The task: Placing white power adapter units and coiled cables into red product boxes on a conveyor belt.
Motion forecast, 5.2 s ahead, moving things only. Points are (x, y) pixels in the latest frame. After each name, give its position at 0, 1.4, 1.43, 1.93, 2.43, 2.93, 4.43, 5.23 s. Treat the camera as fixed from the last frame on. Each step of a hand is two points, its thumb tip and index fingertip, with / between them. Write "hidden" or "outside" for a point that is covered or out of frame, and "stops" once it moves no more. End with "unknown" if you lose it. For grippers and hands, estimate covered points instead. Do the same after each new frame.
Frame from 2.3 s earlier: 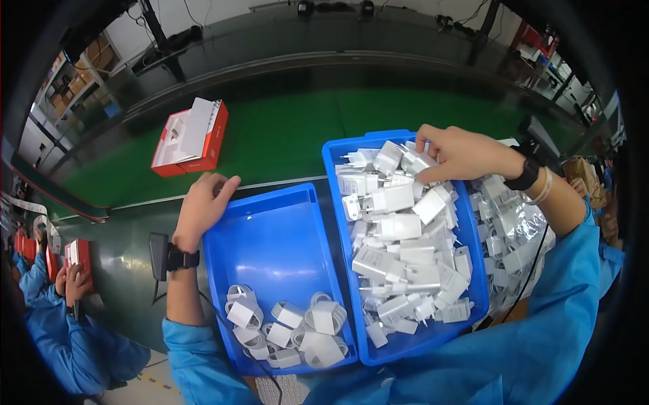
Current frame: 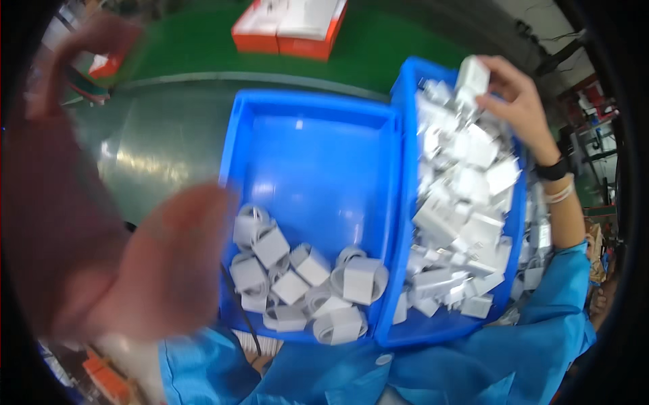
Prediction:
white power adapter: (472, 81) (326, 12) (326, 11) outside outside hidden hidden hidden
coiled white cable: (311, 265) (325, 264) (324, 259) (257, 58) (363, 19) (361, 47) hidden hidden
clear plastic bag of coiled cables: (593, 173) (593, 173) (593, 173) (593, 173) (593, 173) (593, 173) (567, 313) hidden
right hand: (476, 98)/(468, 62) (329, 16)/(331, 7) (330, 17)/(333, 9) (280, 81)/(274, 47) (362, 36)/(369, 25) (365, 59)/(375, 52) (529, 310)/(534, 310) (565, 346)/(558, 344)

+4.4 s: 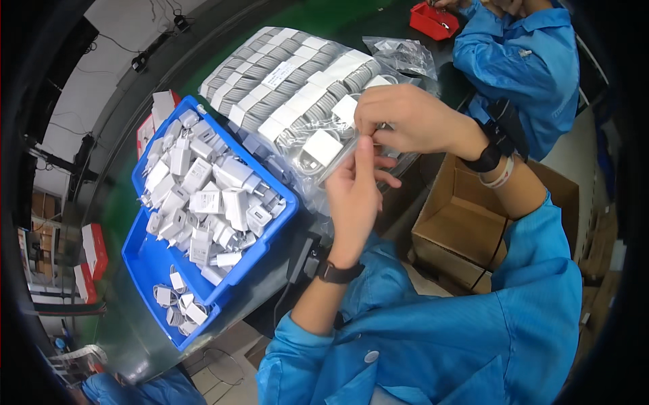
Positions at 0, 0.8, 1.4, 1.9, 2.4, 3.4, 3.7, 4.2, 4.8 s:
clear plastic bag of coiled cables: (299, 101) (184, 249) (123, 211) (138, 203) (66, 146) (77, 306) (91, 314) (117, 278) (131, 257)
left hand: (366, 142)/(378, 148) (188, 167)/(251, 195) (122, 155)/(189, 189) (178, 163)/(218, 190) (109, 219)/(180, 274) (115, 322)/(109, 284) (91, 345)/(86, 312) (126, 287)/(110, 264) (142, 296)/(105, 277)
right hand: (374, 137)/(376, 130) (219, 167)/(238, 173) (179, 133)/(189, 115) (210, 160)/(214, 150) unknown

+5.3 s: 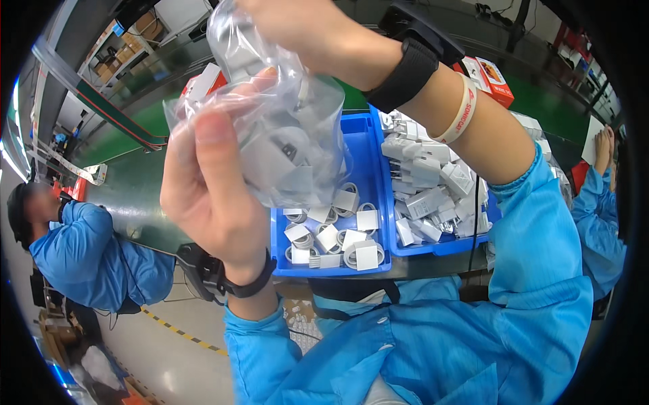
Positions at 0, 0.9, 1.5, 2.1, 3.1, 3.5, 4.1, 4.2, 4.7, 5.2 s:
clear plastic bag of coiled cables: (276, 122) (241, 141) (348, 120) (472, 133) hidden (534, 272) (534, 272) (534, 272) (534, 272) hidden
white power adapter: hidden hidden hidden hidden hidden hidden hidden hidden (479, 184) (462, 114)
left hand: (204, 120)/(247, 99) (330, 243)/(265, 148) (303, 222)/(277, 158) (303, 254)/(274, 212) (482, 329)/(490, 325) (447, 325)/(454, 320) (276, 219)/(280, 209) (246, 145)/(249, 144) (250, 127)/(256, 129) (261, 130)/(267, 133)
right hand: outside/(245, 14) outside outside outside (576, 343)/(584, 331) (553, 318)/(561, 301) (473, 159)/(467, 142) (476, 163)/(468, 144) (490, 198)/(475, 174) (463, 141)/(456, 110)

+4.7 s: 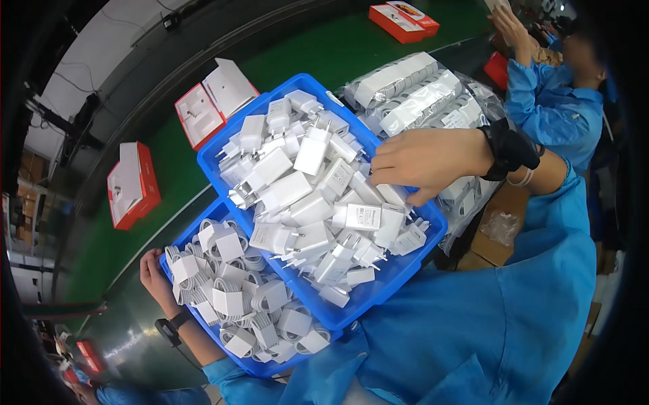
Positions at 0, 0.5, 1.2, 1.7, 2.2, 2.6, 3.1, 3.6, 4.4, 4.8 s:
white power adapter: (390, 189) (324, 131) (287, 115) (226, 74) (238, 74) (246, 67) stops
coiled white cable: hidden (213, 237) (213, 237) (213, 237) (213, 237) (213, 237) (213, 237) (211, 240) (304, 45) (317, 54)
left hand: (148, 255)/(154, 250) (157, 254)/(164, 251) (159, 254)/(165, 251) (163, 255)/(169, 253) unknown
right hand: (411, 192)/(380, 180) (344, 160)/(317, 120) (303, 123)/(288, 88) (235, 73)/(222, 60) (244, 73)/(235, 60) (253, 69)/(245, 57) (198, 212)/(199, 204) (222, 241)/(212, 237) (310, 50)/(294, 38) (322, 59)/(309, 48)

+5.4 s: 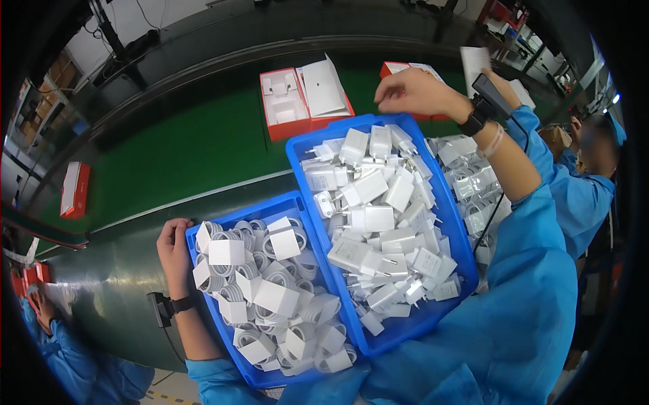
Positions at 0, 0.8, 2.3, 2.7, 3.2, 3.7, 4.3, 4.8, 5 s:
white power adapter: (380, 142) (386, 132) (331, 83) (331, 83) (331, 83) (331, 83) (331, 83) hidden hidden
coiled white cable: (285, 243) (285, 243) (279, 245) (273, 235) (379, 89) (383, 95) (430, 91) hidden hidden
right hand: (386, 106)/(383, 100) (396, 133)/(382, 106) (291, 242)/(279, 240) (292, 233)/(281, 220) (382, 96)/(381, 83) (387, 103)/(385, 91) (534, 377)/(531, 392) (541, 338)/(536, 353) (539, 322)/(531, 337)

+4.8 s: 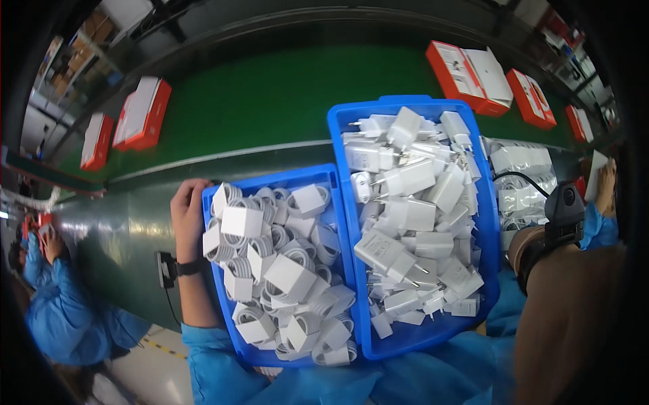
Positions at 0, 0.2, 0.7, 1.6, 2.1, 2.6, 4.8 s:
left hand: (200, 185)/(207, 186) (204, 185)/(210, 185) (198, 181)/(205, 182) (202, 180)/(209, 181) (195, 192)/(201, 194) (204, 176)/(211, 176) (214, 180)/(219, 179)

